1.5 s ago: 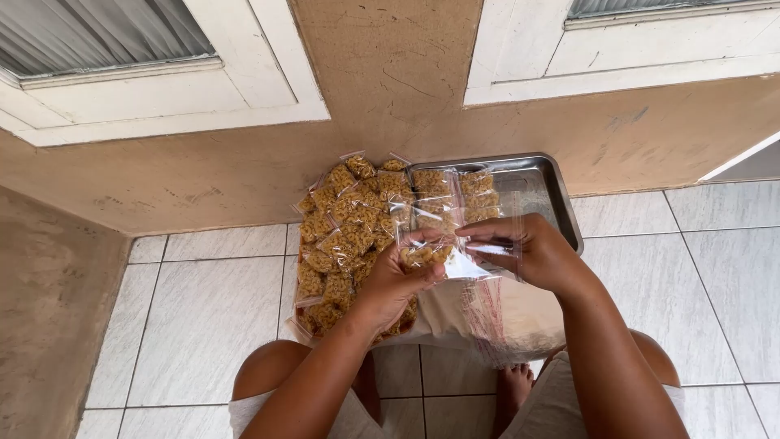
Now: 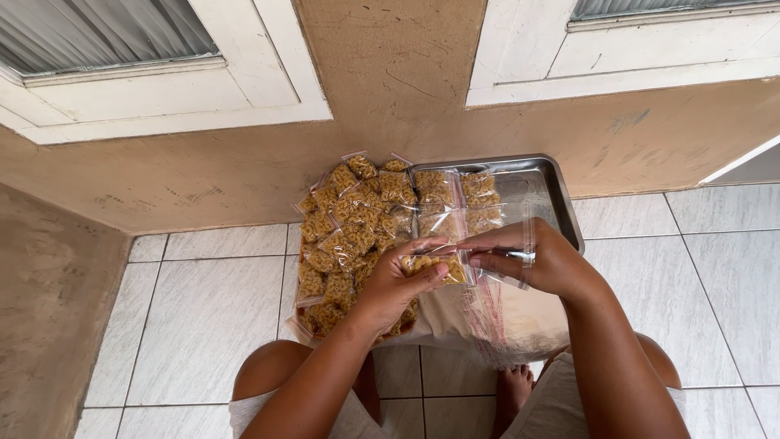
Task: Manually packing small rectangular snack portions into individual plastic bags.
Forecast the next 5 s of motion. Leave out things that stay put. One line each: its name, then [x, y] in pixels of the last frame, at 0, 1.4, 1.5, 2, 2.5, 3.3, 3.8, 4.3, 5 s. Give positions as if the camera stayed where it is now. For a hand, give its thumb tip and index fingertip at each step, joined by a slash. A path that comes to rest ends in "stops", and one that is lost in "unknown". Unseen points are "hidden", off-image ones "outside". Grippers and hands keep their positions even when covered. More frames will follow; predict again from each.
clear plastic bag: [466, 248] [338, 177] [322, 172] [251, 166] [212, 166] [219, 169] [261, 174] [329, 176] [380, 193]
small yellow snack packet: [435, 267] [343, 208] [331, 203] [265, 203] [229, 205] [235, 207] [272, 212] [339, 216] [383, 235]
small yellow snack packet: hidden hidden hidden hidden hidden [356, 186] [421, 205] [467, 221] [492, 215]
left hand: [444, 270]/[444, 238] [316, 201]/[330, 181] [293, 202]/[308, 179] [212, 206]/[236, 171] [174, 213]/[202, 176] [182, 214]/[207, 179] [221, 213]/[243, 178] [291, 212]/[310, 188] [330, 224]/[352, 197]
right hand: [467, 267]/[455, 246] [478, 219]/[470, 205] [458, 236]/[450, 220] [370, 280]/[365, 265] [337, 234]/[332, 226] [349, 182]/[352, 180] [415, 225]/[420, 211] [444, 240]/[449, 216] [494, 217]/[489, 210]

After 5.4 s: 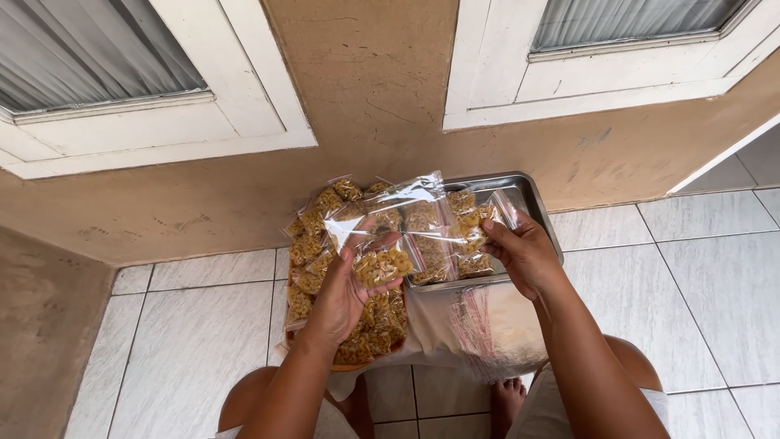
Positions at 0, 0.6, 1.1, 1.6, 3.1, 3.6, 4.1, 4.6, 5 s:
clear plastic bag: [390, 226] [408, 245] [430, 253] [433, 259] [447, 273] [446, 272] [448, 270] [439, 266] [438, 268]
small yellow snack packet: [385, 263] [402, 275] [405, 278] [407, 284] [427, 299] stops
small yellow snack packet: [485, 221] [477, 228] [461, 237] [456, 241] [428, 274] [425, 271] [424, 274] [419, 271] [415, 273]
left hand: [342, 246]/[370, 219] [373, 257]/[395, 237] [376, 258]/[397, 231] [384, 260]/[408, 234] [430, 307]/[430, 283] [420, 288]/[421, 298] [422, 290]/[417, 296] [386, 261]/[411, 280] [405, 294]/[410, 292]
right hand: [486, 223]/[487, 214] [502, 219]/[491, 218] [492, 231]/[486, 233] [483, 241]/[471, 232] [459, 262]/[439, 252] [449, 270]/[439, 243] [447, 275]/[435, 266] [452, 274]/[439, 253] [445, 286]/[429, 262]

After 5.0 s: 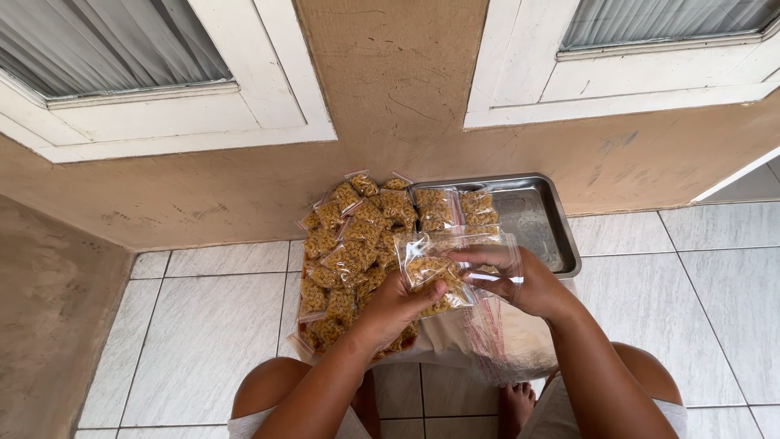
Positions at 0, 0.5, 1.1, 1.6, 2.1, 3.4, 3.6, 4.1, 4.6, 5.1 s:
clear plastic bag: [457, 267] [457, 271] [452, 268] stops
left hand: [422, 292]/[427, 290] [430, 285]/[438, 284] [436, 273]/[443, 275] [428, 287]/[430, 273] [427, 278]/[432, 266] [429, 277]/[433, 264] [428, 278]/[431, 268] [435, 285]/[435, 272] [430, 276]/[432, 262] [424, 284]/[427, 278]
right hand: [463, 286]/[448, 261] [463, 286]/[447, 261] [465, 281]/[453, 257] [468, 286]/[457, 261] [465, 276]/[456, 258] [465, 281]/[456, 259] [469, 280]/[460, 261] [472, 278]/[458, 258] [476, 274]/[462, 254] [477, 281]/[461, 238]

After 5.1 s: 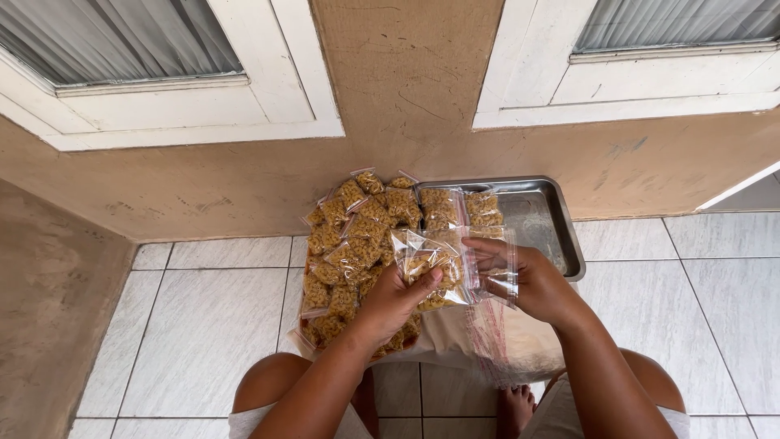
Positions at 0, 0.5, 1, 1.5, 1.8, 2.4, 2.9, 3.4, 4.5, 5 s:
clear plastic bag: [453, 265] [456, 266] [448, 262] [439, 255] [372, 211] [280, 183] [267, 180] [276, 178] [371, 208] [400, 227]
small yellow snack packet: [441, 295] [442, 296] [445, 290] [438, 283] [384, 247] [305, 219] [283, 217] [293, 218] [388, 240] [407, 259]
small yellow snack packet: [433, 265] [436, 268] [430, 262] [421, 256] [360, 224] [277, 206] [257, 203] [266, 202] [371, 221] [395, 236]
small yellow snack packet: hidden hidden hidden hidden hidden hidden hidden hidden [490, 234] [520, 225]
left hand: [431, 281]/[433, 276] [424, 286]/[427, 288] [425, 272]/[431, 263] [418, 260]/[423, 248] [362, 223]/[373, 209] [269, 204]/[279, 202] [252, 203]/[266, 213] [267, 210]/[276, 218] [368, 229]/[368, 230] [369, 243]/[372, 240]
right hand: [484, 281]/[469, 237] [475, 289]/[462, 237] [477, 283]/[479, 267] [491, 264]/[489, 238] [495, 241]/[489, 222] [401, 265]/[400, 258] [355, 232]/[363, 221] [356, 238]/[368, 229] [480, 251]/[487, 241] [505, 234]/[509, 226]

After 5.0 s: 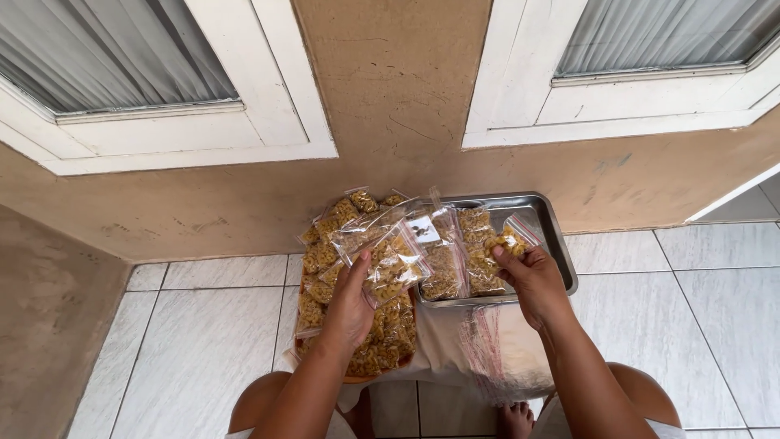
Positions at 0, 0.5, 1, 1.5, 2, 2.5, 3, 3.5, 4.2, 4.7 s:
clear plastic bag: [392, 244] [420, 259] [443, 274] [455, 284] [462, 288] [463, 287] [467, 292] [463, 292] stops
small yellow snack packet: [400, 276] [417, 289] [427, 302] [437, 313] [445, 319] stops
small yellow snack packet: [388, 252] [409, 266] [422, 277] [434, 291] [443, 297] [448, 299] stops
small yellow snack packet: [509, 240] [514, 241] [491, 257] [466, 267] [460, 268] [454, 269] [450, 273] [449, 273] [444, 278] [440, 275]
left hand: [361, 260]/[365, 257] [385, 253]/[383, 258] [396, 262]/[394, 264] [412, 281]/[407, 272] [426, 301]/[427, 281] [433, 306]/[428, 278] [435, 292]/[426, 271] [425, 301]/[425, 281] [429, 290]/[419, 265] [440, 295]/[443, 287]
right hand: [495, 250]/[500, 241] [521, 241]/[516, 240] [508, 256]/[502, 241] [491, 268]/[478, 265] [484, 273]/[476, 257] [488, 279]/[483, 257] [497, 283]/[491, 261] [489, 289]/[483, 261] [490, 290]/[478, 269] [485, 291]/[481, 263]

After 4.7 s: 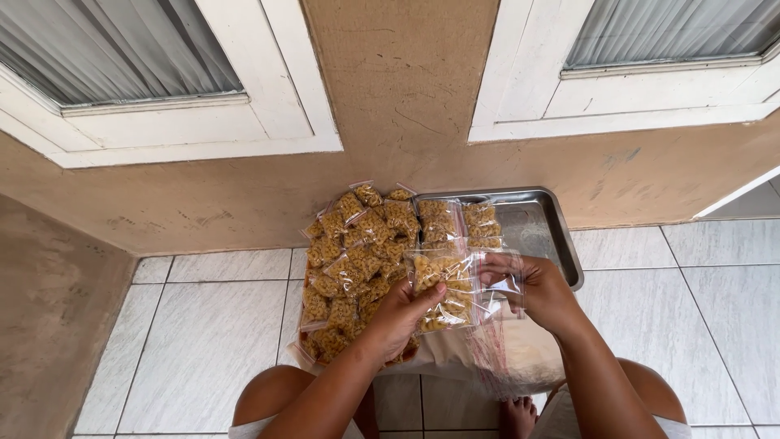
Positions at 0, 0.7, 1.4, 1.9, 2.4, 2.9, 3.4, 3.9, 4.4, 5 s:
clear plastic bag: [463, 288] [462, 288] [464, 288] [465, 288] [467, 288] [464, 290] [458, 288] [445, 273] [439, 253] [462, 254]
small yellow snack packet: [446, 318] [444, 318] [447, 322] [447, 323] [449, 322] [447, 323] [445, 323] [444, 309] [439, 295] [488, 275]
small yellow snack packet: [448, 298] [448, 299] [447, 299] [450, 301] [452, 301] [448, 300] [445, 299] [437, 287] [426, 272] [464, 277]
small yellow snack packet: [442, 270] [439, 271] [438, 269] [438, 271] [438, 269] [435, 270] [430, 270] [420, 259] [403, 255] [437, 273]
left hand: [442, 290]/[446, 282] [442, 291]/[439, 305] [433, 279]/[427, 273] [444, 290]/[450, 277] [443, 289]/[451, 294] [433, 280]/[431, 271] [436, 283]/[442, 281] [422, 268]/[429, 275] [422, 260]/[431, 261] [445, 290]/[438, 278]
right hand: [488, 286]/[484, 258] [488, 286]/[478, 260] [479, 285]/[474, 260] [480, 286]/[473, 252] [480, 279]/[488, 277] [481, 296]/[471, 261] [485, 291]/[466, 267] [513, 250]/[496, 244] [457, 291]/[462, 279] [477, 279]/[482, 240]

